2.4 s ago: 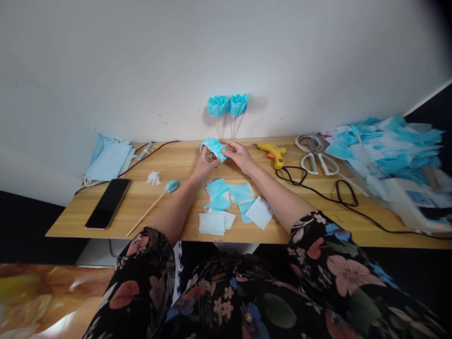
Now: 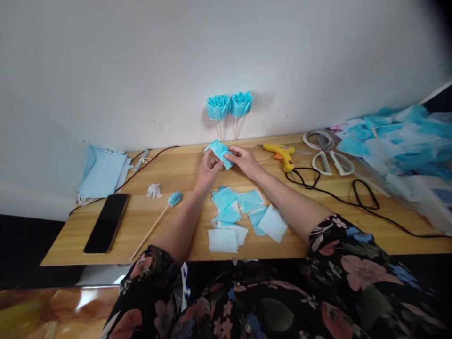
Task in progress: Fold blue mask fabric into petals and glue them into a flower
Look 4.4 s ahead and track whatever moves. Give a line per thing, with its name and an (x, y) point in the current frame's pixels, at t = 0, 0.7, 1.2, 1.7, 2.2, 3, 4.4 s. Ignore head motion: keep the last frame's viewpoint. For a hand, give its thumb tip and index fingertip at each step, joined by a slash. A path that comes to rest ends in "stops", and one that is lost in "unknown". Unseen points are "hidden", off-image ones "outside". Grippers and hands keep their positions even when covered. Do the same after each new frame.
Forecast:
pleated blue mask fabric strip: (220, 152) (217, 152) (220, 152) (222, 157) (223, 158) (225, 163) (229, 170)
left hand: (227, 161)/(220, 149) (224, 161)/(217, 154) (221, 158)/(218, 152) (225, 161)/(220, 153) (221, 157)/(217, 151) (219, 154)/(218, 162) (223, 156)/(220, 162)
right hand: (223, 156)/(220, 151) (226, 151)/(220, 152) (224, 154)/(222, 149) (224, 154)/(222, 152) (224, 154)/(222, 155) (225, 153)/(228, 162) (223, 155)/(226, 160)

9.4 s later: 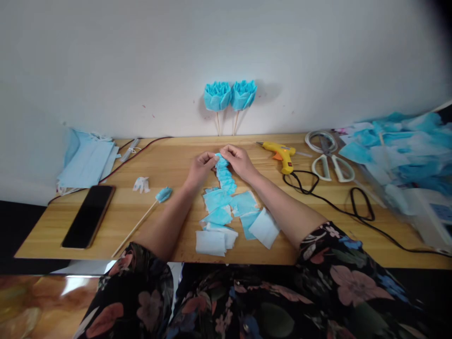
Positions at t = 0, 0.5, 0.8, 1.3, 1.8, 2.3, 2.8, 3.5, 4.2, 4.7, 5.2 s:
pleated blue mask fabric strip: (225, 174) (224, 174) (224, 174) (224, 173) (224, 172) (224, 174) (222, 170) (223, 166) (225, 164) (218, 156) (220, 157)
left hand: (223, 155)/(217, 162) (221, 154)/(216, 161) (223, 154)/(217, 162) (222, 154)/(216, 161) (221, 154)/(216, 160) (224, 157)/(218, 163) (217, 151)/(214, 160) (217, 153)/(213, 159) (221, 155)/(216, 161) (212, 146)/(210, 157) (212, 147)/(213, 159)

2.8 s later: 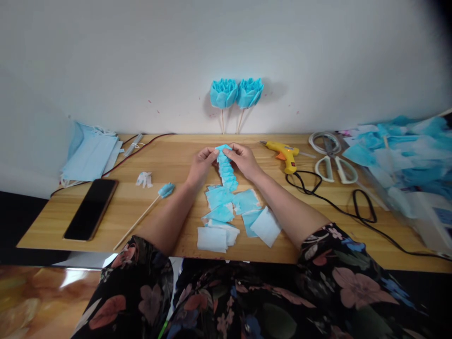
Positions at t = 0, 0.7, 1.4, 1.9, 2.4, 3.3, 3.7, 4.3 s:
pleated blue mask fabric strip: (226, 168) (227, 164) (229, 162) (222, 154) (224, 155) (223, 152) (224, 152) (226, 157)
right hand: (223, 150)/(227, 156) (231, 143)/(232, 156) (224, 149)/(228, 157) (223, 150)/(229, 157) (223, 149)/(231, 157) (232, 141)/(227, 154) (225, 148)/(227, 155) (223, 149)/(231, 158)

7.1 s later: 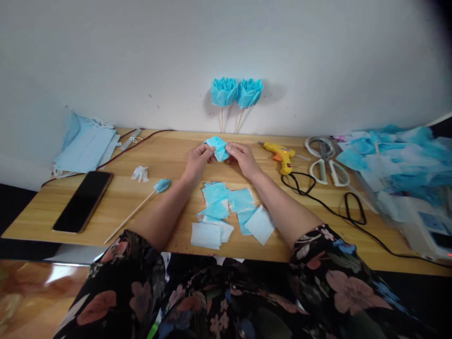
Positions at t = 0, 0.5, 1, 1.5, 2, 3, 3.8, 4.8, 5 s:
left hand: (217, 145)/(212, 155) (214, 141)/(210, 154) (214, 142)/(214, 154) (222, 149)/(215, 155) (222, 151)/(215, 156) (217, 146)/(213, 154) (222, 155)/(216, 159) (199, 151)/(204, 149) (200, 151)/(206, 148)
right hand: (225, 146)/(226, 155) (228, 143)/(224, 153) (221, 149)/(224, 156) (223, 146)/(227, 155) (223, 147)/(227, 155) (221, 149)/(224, 157) (225, 143)/(227, 152) (232, 140)/(231, 139) (236, 134)/(232, 137)

